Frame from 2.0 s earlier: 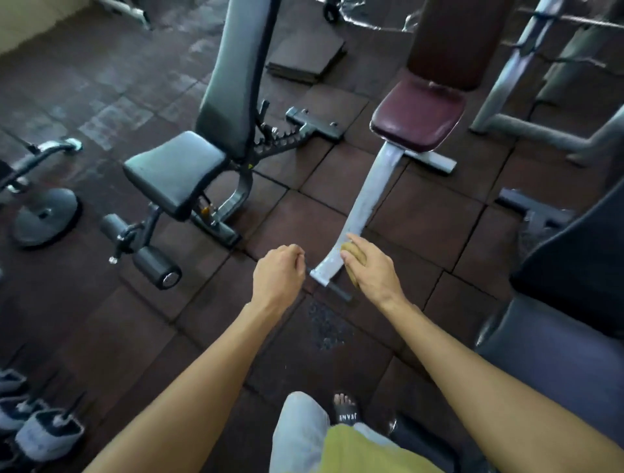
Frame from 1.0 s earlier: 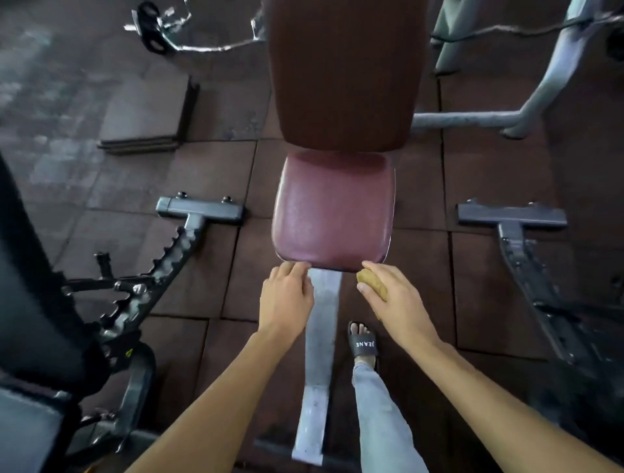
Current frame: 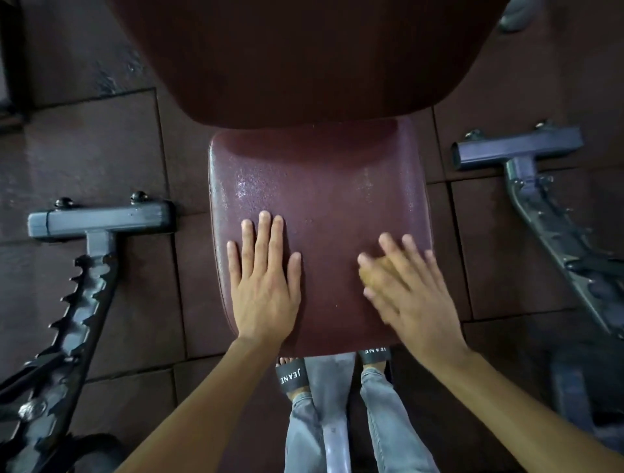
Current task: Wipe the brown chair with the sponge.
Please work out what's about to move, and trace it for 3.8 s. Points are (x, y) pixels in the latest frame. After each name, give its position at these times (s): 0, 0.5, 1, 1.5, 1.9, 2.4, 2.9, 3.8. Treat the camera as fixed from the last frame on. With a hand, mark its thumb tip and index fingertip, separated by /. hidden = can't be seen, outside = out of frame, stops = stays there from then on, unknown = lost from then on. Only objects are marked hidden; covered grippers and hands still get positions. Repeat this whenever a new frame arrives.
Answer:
yellow sponge: (380, 272) (347, 192) (267, 177) (262, 182) (282, 272) (377, 256) (355, 252) (261, 306)
left hand: (291, 254)/(271, 221) (291, 254)/(256, 224) (266, 237)/(249, 207) (260, 180)/(262, 153) (274, 266)/(277, 235) (409, 288)/(406, 250) (384, 277)/(367, 243) (196, 342)/(180, 313)
right hand: (369, 285)/(365, 249) (337, 201)/(354, 162) (271, 172)/(292, 145) (357, 211)/(377, 176) (357, 210)/(378, 175) (435, 222)/(434, 202) (426, 245)/(429, 220) (246, 312)/(244, 280)

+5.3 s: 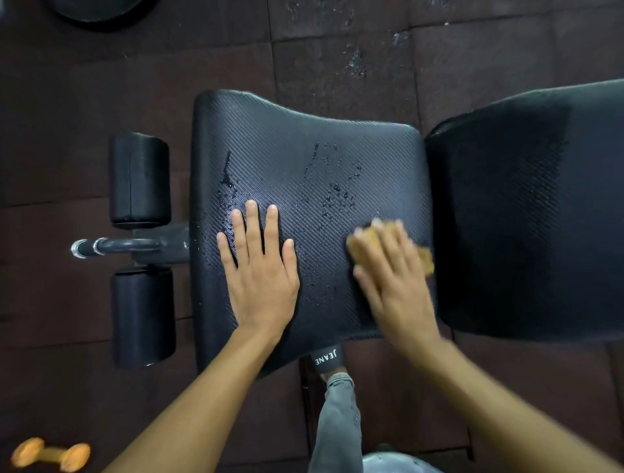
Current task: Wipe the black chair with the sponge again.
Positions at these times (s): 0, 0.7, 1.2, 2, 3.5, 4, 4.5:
yellow sponge: (385, 249) (350, 303) (327, 202) (315, 187) (240, 229) (297, 315) (336, 254)
left hand: (284, 243)/(264, 209) (284, 243)/(263, 209) (276, 239)/(262, 209) (344, 202)/(339, 169) (272, 229)/(242, 201) (320, 341)/(325, 306) (355, 267)/(347, 231)
right hand: (362, 263)/(365, 229) (328, 327)/(320, 294) (300, 218)/(305, 176) (386, 187)/(389, 162) (355, 185)/(372, 152) (354, 185)/(370, 151) (365, 190)/(371, 155)

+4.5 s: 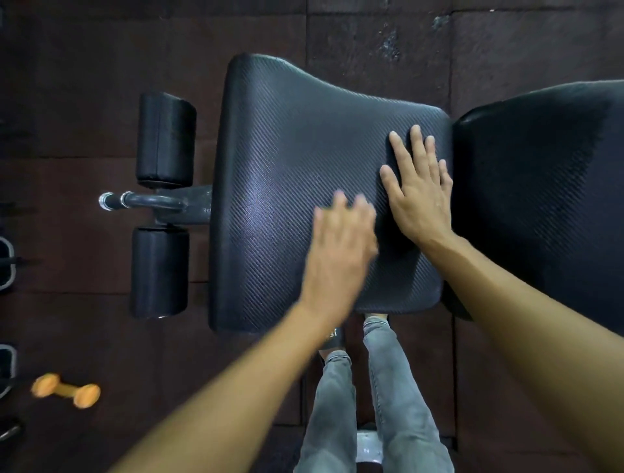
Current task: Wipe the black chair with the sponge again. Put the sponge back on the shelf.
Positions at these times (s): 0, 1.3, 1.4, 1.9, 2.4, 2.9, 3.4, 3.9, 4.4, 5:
yellow sponge: (351, 229) (332, 242) (333, 240) outside hidden hidden hidden hidden hidden hidden
left hand: (368, 243)/(364, 207) (264, 263)/(246, 234) (258, 264)/(242, 236) outside unknown
right hand: (387, 169)/(397, 134) (315, 251)/(321, 223) (320, 245)/(323, 220) outside unknown

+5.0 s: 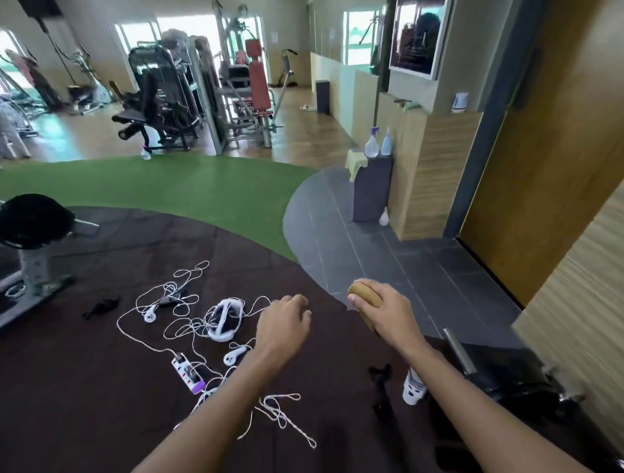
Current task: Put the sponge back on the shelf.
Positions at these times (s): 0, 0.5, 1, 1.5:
yellow sponge: (365, 294) (348, 167) (361, 126) (404, 104)
left hand: (307, 310)/(306, 303) (320, 174)/(319, 174) (342, 130)/(343, 131) (389, 108)/(390, 109)
right hand: (349, 298)/(351, 285) (340, 168)/(343, 165) (354, 126)/(358, 125) (398, 104)/(400, 105)

